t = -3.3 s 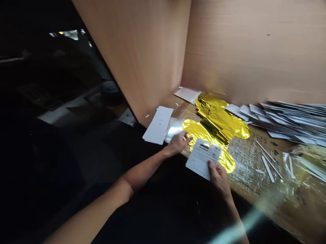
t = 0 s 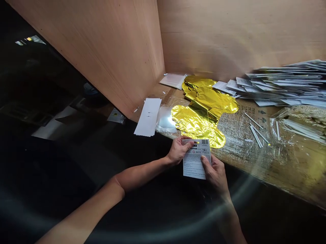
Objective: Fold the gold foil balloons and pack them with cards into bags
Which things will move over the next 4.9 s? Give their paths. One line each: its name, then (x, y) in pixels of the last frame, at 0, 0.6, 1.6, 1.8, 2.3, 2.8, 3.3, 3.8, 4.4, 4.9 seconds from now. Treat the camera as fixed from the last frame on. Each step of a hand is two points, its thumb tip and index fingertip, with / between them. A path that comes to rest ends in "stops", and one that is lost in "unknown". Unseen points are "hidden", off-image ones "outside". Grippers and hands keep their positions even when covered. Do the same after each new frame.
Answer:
white printed folding card: (197, 159) (207, 149) (229, 153) (229, 152) (229, 141) (230, 139) (229, 141) (227, 142) (226, 149) outside
clear plastic bag: (196, 149) (207, 149) (229, 154) (228, 154) (229, 143) (229, 140) (229, 141) (227, 142) (226, 149) outside
left hand: (196, 141)/(192, 139) (211, 148)/(210, 147) (222, 168)/(226, 161) (223, 167)/(229, 163) (226, 151)/(227, 152) (223, 148)/(226, 151) (222, 147)/(227, 149) (217, 149)/(221, 153) (219, 156)/(222, 157) (213, 148)/(215, 149)
right hand: (201, 154)/(197, 153) (209, 162)/(209, 162) (225, 166)/(221, 173) (224, 166)/(220, 171) (230, 160)/(225, 162) (222, 156)/(218, 154) (222, 156)/(218, 154) (240, 188)/(244, 193) (232, 159)/(236, 164) (316, 63)/(318, 71)

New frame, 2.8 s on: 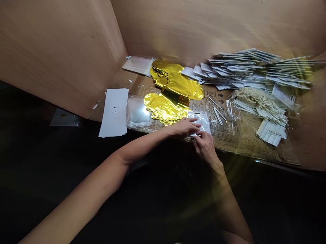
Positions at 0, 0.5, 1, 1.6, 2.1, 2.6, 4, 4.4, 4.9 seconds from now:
white printed folding card: (200, 124) (199, 126) (198, 127) (198, 134) (268, 39) hidden hidden hidden hidden
clear plastic bag: (200, 125) (199, 126) (198, 127) (198, 134) (268, 39) hidden hidden hidden hidden
gold foil balloon: (179, 85) (179, 85) (179, 85) (179, 85) (179, 85) (179, 90) (184, 117) (184, 114) (180, 122)
left hand: (196, 133)/(198, 135) (195, 132)/(199, 133) (191, 135)/(194, 138) (193, 141)/(196, 141) (187, 136)/(189, 136) unknown
right hand: (195, 141)/(192, 140) (195, 141)/(192, 140) (210, 163)/(213, 165) (203, 141)/(206, 145) (254, 53)/(255, 60) (183, 97)/(185, 103) (189, 144)/(183, 145) (193, 127)/(192, 130) (188, 144)/(184, 142)

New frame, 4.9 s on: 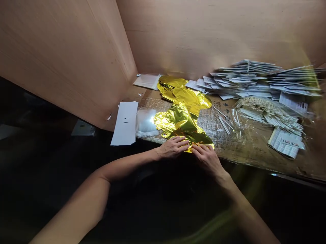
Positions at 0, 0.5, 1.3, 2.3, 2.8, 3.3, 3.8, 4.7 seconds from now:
gold foil balloon: (186, 131) (186, 128) (190, 146) (190, 159) (188, 156) (182, 162) (184, 154) (169, 143)
white printed folding card: (125, 123) (125, 123) (125, 123) (125, 123) (125, 123) (125, 123) (125, 123) (110, 108)
left hand: (184, 151)/(189, 149) (187, 124)/(186, 126) (181, 152)/(183, 152) (187, 158)/(188, 152) (183, 157)/(182, 145) (175, 159)/(178, 163) (138, 133)/(133, 132) (114, 127)/(120, 132)
right hand: (195, 153)/(191, 152) (195, 134)/(199, 140) (201, 155)/(196, 155) (192, 155)/(192, 153) (190, 152)/(188, 146) (189, 159)/(185, 157) (186, 151)/(187, 150) (167, 138)/(168, 138)

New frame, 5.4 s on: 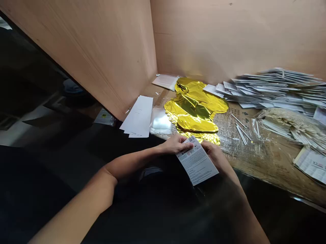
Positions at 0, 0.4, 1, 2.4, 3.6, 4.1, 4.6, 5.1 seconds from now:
white printed folding card: (197, 161) (196, 143) (190, 136) (194, 147) (195, 154) (202, 153) (218, 156) (221, 158)
clear plastic bag: (161, 121) (161, 121) (161, 121) (155, 112) (194, 146) (202, 152) (217, 156) (220, 159)
left hand: (195, 146)/(190, 151) (198, 133)/(195, 132) (190, 126)/(191, 127) (145, 104)/(142, 106) (195, 139)/(192, 135) (205, 136)/(198, 133) (226, 161)/(221, 154) (217, 176)/(226, 164)
right hand: (195, 152)/(197, 156) (204, 141)/(202, 142) (234, 112)/(242, 118) (197, 146)/(194, 144) (199, 150)/(195, 151) (208, 165)/(204, 162) (222, 168)/(220, 169) (224, 171)/(221, 178)

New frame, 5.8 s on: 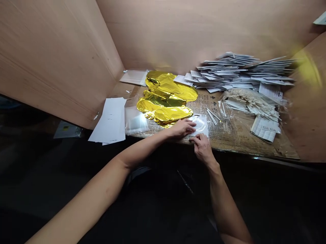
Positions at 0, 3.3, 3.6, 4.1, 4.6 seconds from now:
gold foil balloon: (166, 99) (176, 86) (188, 115) (180, 131) (184, 131)
left hand: (192, 134)/(196, 134) (169, 70)/(170, 70) (172, 131)/(178, 130) (171, 146)/(174, 147) (178, 139)/(182, 131)
right hand: (195, 142)/(190, 141) (190, 70)/(189, 68) (192, 134)/(188, 133) (188, 148)/(182, 147) (192, 132)/(191, 136)

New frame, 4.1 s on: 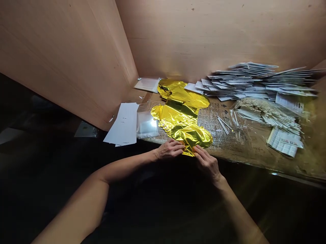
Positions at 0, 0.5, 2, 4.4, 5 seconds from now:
gold foil balloon: (190, 138) (194, 138) (189, 155) hidden hidden
white printed folding card: (123, 123) (123, 123) (123, 123) (195, 165) (188, 140)
left hand: (180, 153)/(183, 153) (188, 146)/(192, 138) (187, 156)/(183, 140) (182, 155)/(177, 154) (188, 133)/(185, 130)
right hand: (198, 156)/(191, 155) (202, 139)/(201, 144) (197, 148)/(194, 143) (186, 154)/(189, 157) (217, 124)/(216, 127)

